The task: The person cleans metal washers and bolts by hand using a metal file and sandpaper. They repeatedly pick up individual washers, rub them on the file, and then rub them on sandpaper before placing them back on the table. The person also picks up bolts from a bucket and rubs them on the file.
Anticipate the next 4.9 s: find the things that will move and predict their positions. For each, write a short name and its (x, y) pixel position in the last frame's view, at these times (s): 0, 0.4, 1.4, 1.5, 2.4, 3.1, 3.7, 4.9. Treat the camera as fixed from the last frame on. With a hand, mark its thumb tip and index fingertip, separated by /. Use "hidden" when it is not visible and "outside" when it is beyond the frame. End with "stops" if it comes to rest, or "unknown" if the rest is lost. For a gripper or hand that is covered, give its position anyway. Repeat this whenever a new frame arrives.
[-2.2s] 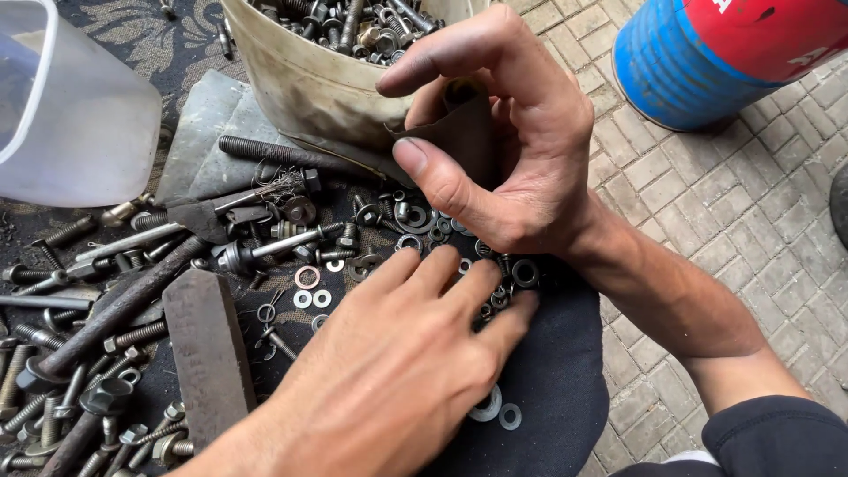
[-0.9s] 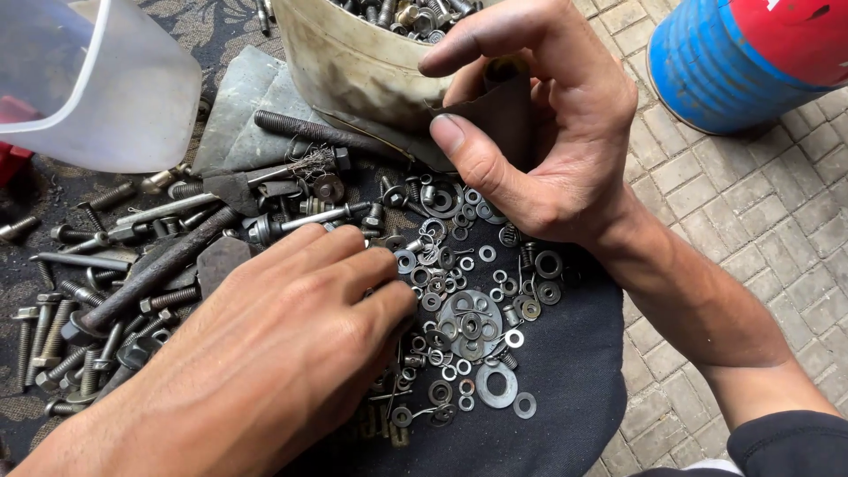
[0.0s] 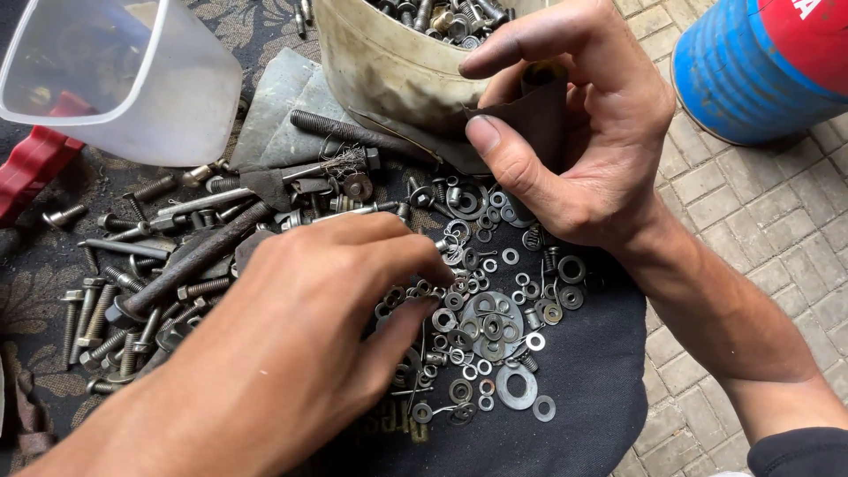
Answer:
left hand: (424, 309)/(443, 284) (501, 335)/(473, 328) (401, 294)/(400, 308) (416, 285)/(386, 311) (477, 410)/(447, 370) (451, 361)/(428, 380) (461, 340)/(447, 325) (483, 411)/(456, 365)

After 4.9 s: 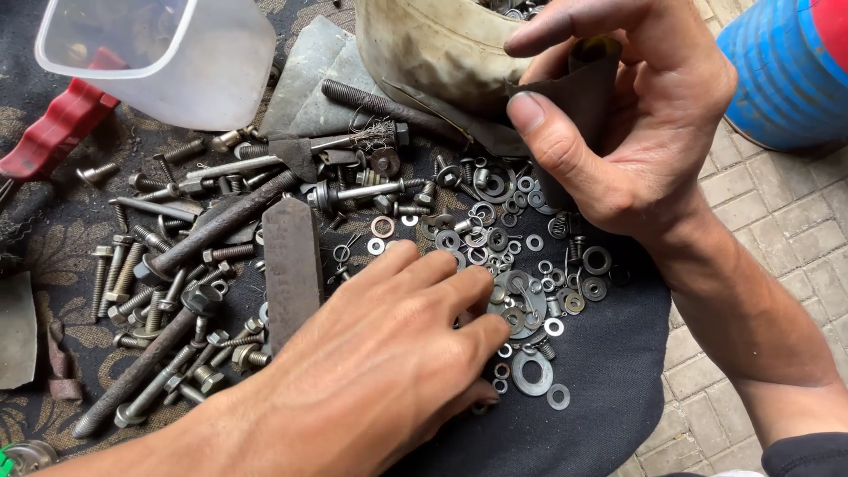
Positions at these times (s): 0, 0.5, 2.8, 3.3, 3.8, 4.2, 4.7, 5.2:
rolled piece of dark sandpaper: (578, 95) (573, 96) hidden (558, 141) (310, 252) hidden hidden hidden
left hand: (500, 396)/(476, 348) (478, 330)/(445, 324) (198, 399)/(161, 367) (165, 364)/(150, 336) (132, 270)/(138, 276) (156, 265)/(138, 232) (91, 290)/(66, 266) (126, 192)/(31, 146)

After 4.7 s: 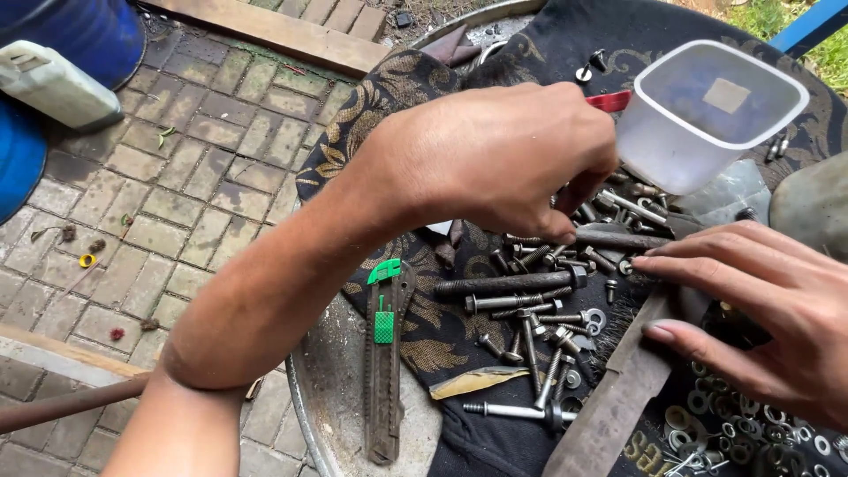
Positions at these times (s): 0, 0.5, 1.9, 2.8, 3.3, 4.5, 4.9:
rolled piece of dark sandpaper: hidden hidden outside (822, 331) (814, 334) hidden hidden
dirty white plastic bucket of bolts: (815, 205) (815, 205) (815, 205) outside outside outside outside
left hand: (557, 227)/(555, 203) (703, 212)/(727, 166) outside outside (843, 374)/outside (817, 379)/outside (813, 383)/(847, 376)
right hand: (646, 330)/(633, 266) (652, 353)/(657, 270) outside outside outside outside outside

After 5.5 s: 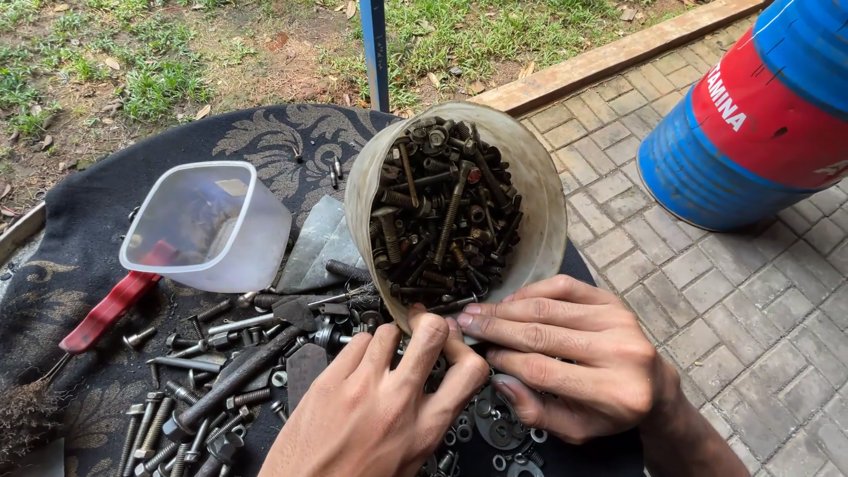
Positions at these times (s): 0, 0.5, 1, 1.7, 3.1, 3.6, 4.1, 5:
dirty white plastic bucket of bolts: (456, 215) (456, 214) (456, 214) (457, 214) (450, 207) (452, 216) (447, 198) (438, 197)
left hand: (440, 374)/(453, 347) (442, 373)/(453, 347) (434, 369)/(451, 344) (439, 363)/(452, 343) (430, 377)/(450, 346) (421, 366)/(446, 340) (424, 377)/(442, 349) (435, 369)/(448, 352)
right hand: (501, 382)/(479, 359) (501, 382)/(479, 359) (502, 382)/(480, 359) (502, 380)/(481, 360) (491, 381)/(474, 353) (543, 356)/(517, 330) (456, 252)/(430, 237) (431, 240)/(436, 239)

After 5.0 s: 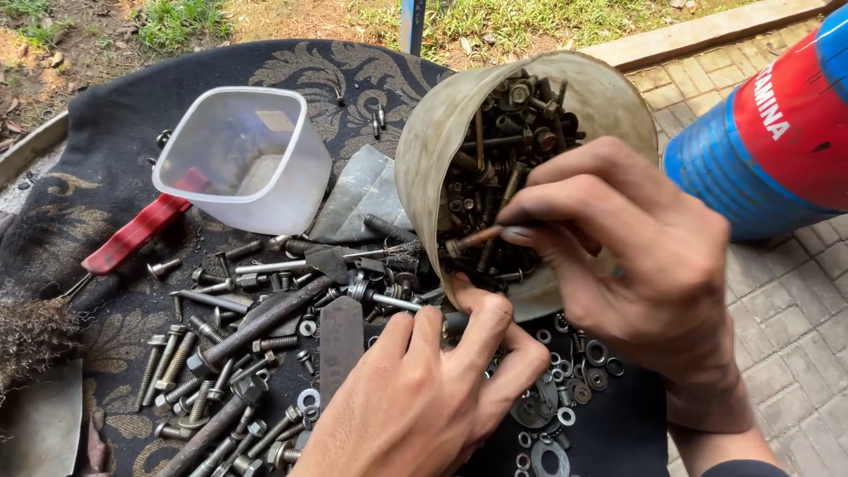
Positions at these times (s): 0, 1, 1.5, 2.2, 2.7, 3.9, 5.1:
dirty white plastic bucket of bolts: (510, 166) (516, 172) (517, 184) (519, 184) (517, 194) (508, 182) (510, 182)
short rusty bolt: (473, 240) (509, 291) stops
long steel bolt: (507, 196) (495, 239) (533, 283) (570, 298) (592, 308) (583, 395) (578, 360)
left hand: (480, 350)/(496, 334) (478, 356)/(491, 342) (480, 359)/(496, 343) (484, 359)/(491, 348) (476, 353)/(480, 343) (476, 333)/(481, 324) (470, 333)/(479, 323)
right hand: (506, 212)/(514, 211) (544, 214)/(493, 193) (574, 198)/(549, 211) (533, 299)/(524, 294) (622, 315)/(644, 300) (589, 374)/(555, 362) (562, 338)/(556, 334)

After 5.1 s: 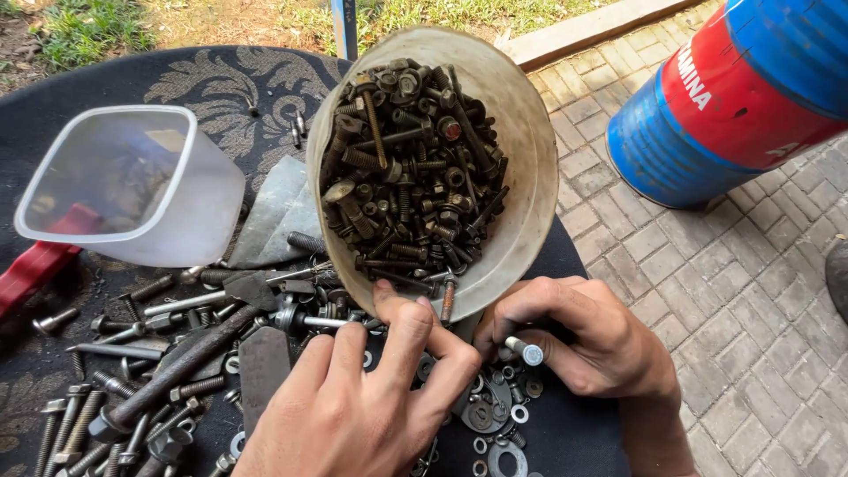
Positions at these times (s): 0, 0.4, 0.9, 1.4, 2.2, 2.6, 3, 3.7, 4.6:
dirty white plastic bucket of bolts: (432, 178) (434, 177) (431, 174) (434, 172) (422, 150) (405, 134) (410, 147) (406, 169) (407, 156)
long steel bolt: (523, 350) (524, 352) (499, 427) (478, 428) (452, 405) hidden hidden hidden hidden
right hand: (507, 330)/(500, 327) (511, 334)/(502, 328) (515, 369)/(493, 375) (520, 372)/(480, 382) (432, 256)/(415, 241) (390, 201)/(420, 195) (385, 195)/(392, 189) (418, 156)/(426, 159) (360, 171)/(369, 165)

